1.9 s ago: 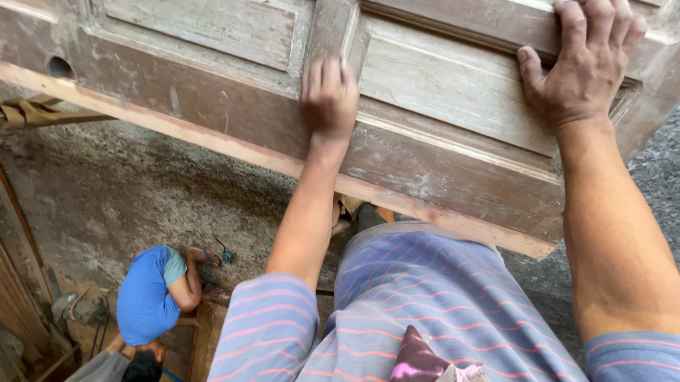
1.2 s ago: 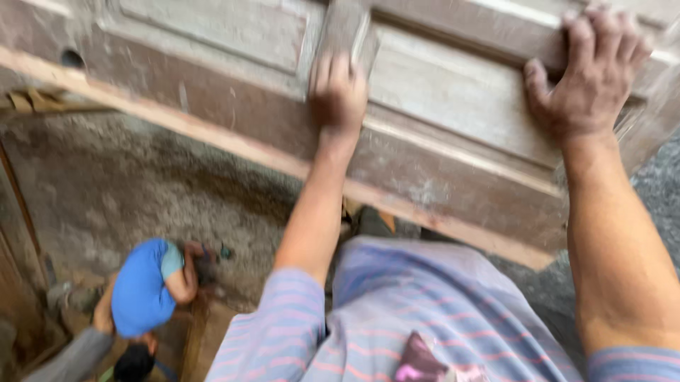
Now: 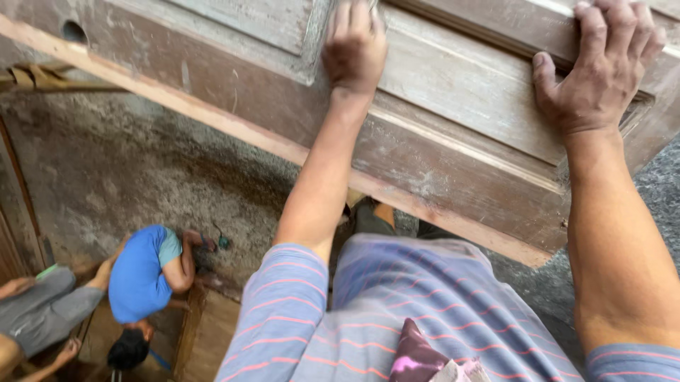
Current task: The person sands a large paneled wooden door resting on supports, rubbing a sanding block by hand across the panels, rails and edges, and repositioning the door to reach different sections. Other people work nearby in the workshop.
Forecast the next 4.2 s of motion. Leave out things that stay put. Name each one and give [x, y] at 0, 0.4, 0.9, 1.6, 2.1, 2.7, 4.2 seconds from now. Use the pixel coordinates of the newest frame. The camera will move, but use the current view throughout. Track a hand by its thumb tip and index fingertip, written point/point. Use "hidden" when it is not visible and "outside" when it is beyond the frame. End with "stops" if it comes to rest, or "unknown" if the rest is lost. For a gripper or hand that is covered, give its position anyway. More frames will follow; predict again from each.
folded reddish-brown sandpaper: [372, 5] [351, 34] [373, 1] [298, 131] [383, 178] [446, 127] [403, 104]
left hand: [366, 20]/[361, 19] [353, 40]/[347, 35] [368, 16]/[369, 17] [305, 129]/[299, 125] [390, 170]/[378, 171] [311, 53]/[266, 36] [310, 62]/[266, 48]
right hand: [555, 72]/[581, 32] [553, 72]/[579, 31] [557, 73]/[582, 31] [551, 70]/[583, 25] [409, 207]/[412, 171] [441, 125]/[440, 122] [380, 99]/[386, 96]

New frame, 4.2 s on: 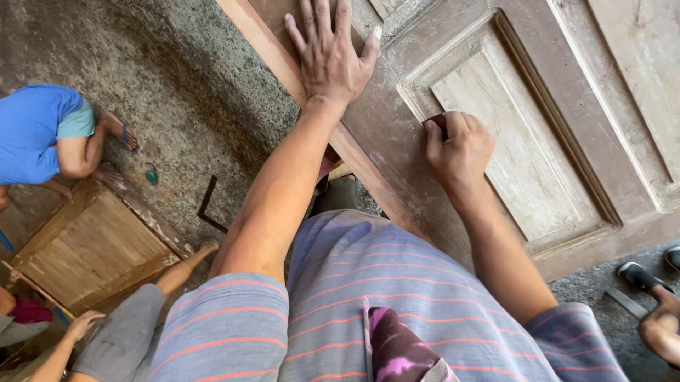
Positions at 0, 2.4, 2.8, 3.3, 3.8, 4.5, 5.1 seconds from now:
folded reddish-brown sandpaper: [438, 125] [527, 54] [566, 119] [505, 25] [521, 65] [531, 77] [533, 25]
right hand: [420, 108]/[427, 109] [525, 62]/[538, 70] [546, 106]/[556, 118] [513, 61]/[522, 68] [507, 53]/[518, 62] [517, 44]/[525, 60] [529, 36]/[540, 43]

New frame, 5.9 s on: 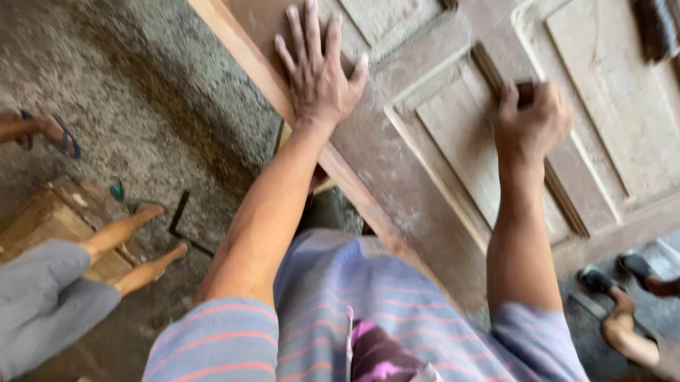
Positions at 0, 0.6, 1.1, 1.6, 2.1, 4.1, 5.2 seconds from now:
folded reddish-brown sandpaper: [525, 93] [489, 69] [519, 129] [516, 113] [571, 223] [538, 344] [531, 258]
left hand: [361, 58]/[333, 12] [359, 58]/[331, 12] [359, 58]/[331, 13] [355, 54]/[325, 11] [342, 61]/[319, 14] unknown
right hand: [506, 76]/[516, 82] [498, 82]/[505, 92] [511, 112]/[518, 123] [514, 101]/[517, 110] [562, 211]/[568, 227] [536, 331]/[538, 328] [551, 256]/[537, 246]

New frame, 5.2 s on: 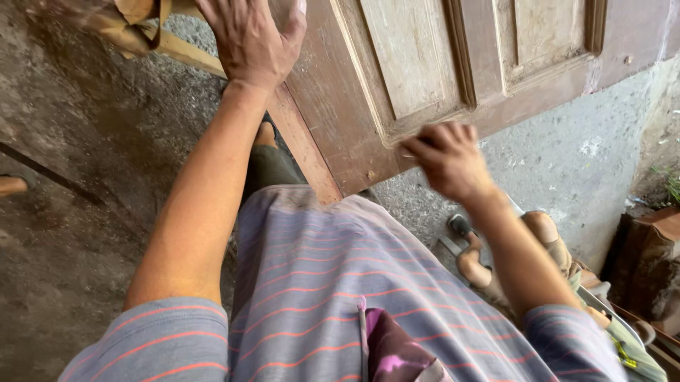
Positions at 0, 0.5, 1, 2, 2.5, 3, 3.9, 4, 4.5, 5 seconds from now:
folded reddish-brown sandpaper: [416, 143] [466, 111] [457, 29] hidden hidden outside outside outside hidden hidden
right hand: [435, 140]/[424, 129] [429, 136]/[427, 125] [444, 52]/[447, 52] unknown

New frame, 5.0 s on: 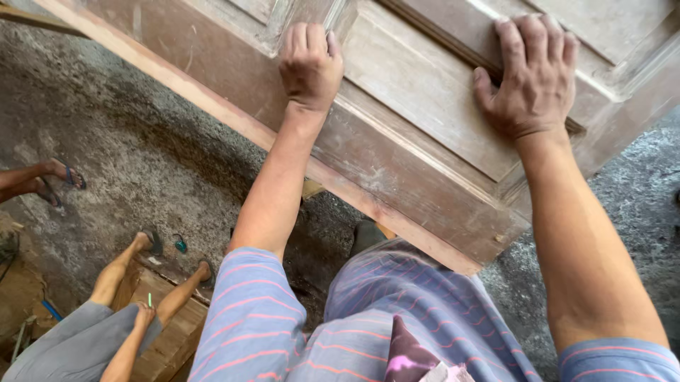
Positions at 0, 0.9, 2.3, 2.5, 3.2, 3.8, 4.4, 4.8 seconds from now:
folded reddish-brown sandpaper: hidden [325, 51] [322, 42] [285, 53] [284, 83] [282, 94] [271, 94] [314, 93]
left hand: [326, 38]/[319, 43] [333, 21]/[326, 19] [323, 41]/[313, 44] [295, 48]/[288, 55] [296, 73]/[282, 61] [301, 86]/[274, 74] [282, 108]/[264, 100] [328, 105]/[319, 98]

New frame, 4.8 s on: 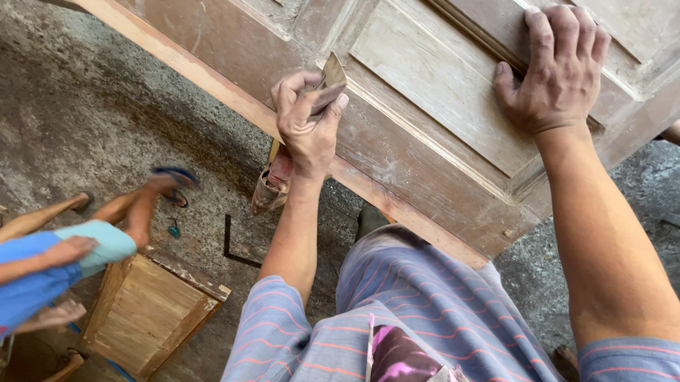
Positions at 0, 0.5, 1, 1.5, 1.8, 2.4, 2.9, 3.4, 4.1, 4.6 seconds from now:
folded reddish-brown sandpaper: [329, 85] [346, 161] [327, 188] [266, 212] [272, 209] [358, 155] [390, 48] [381, 62] [400, 24] [379, 69]
left hand: [343, 98]/[335, 91] [351, 168]/[343, 155] [319, 205]/[319, 183] [267, 234]/[253, 196] [269, 228]/[275, 214] [217, 119]/[211, 82] outside outside outside outside

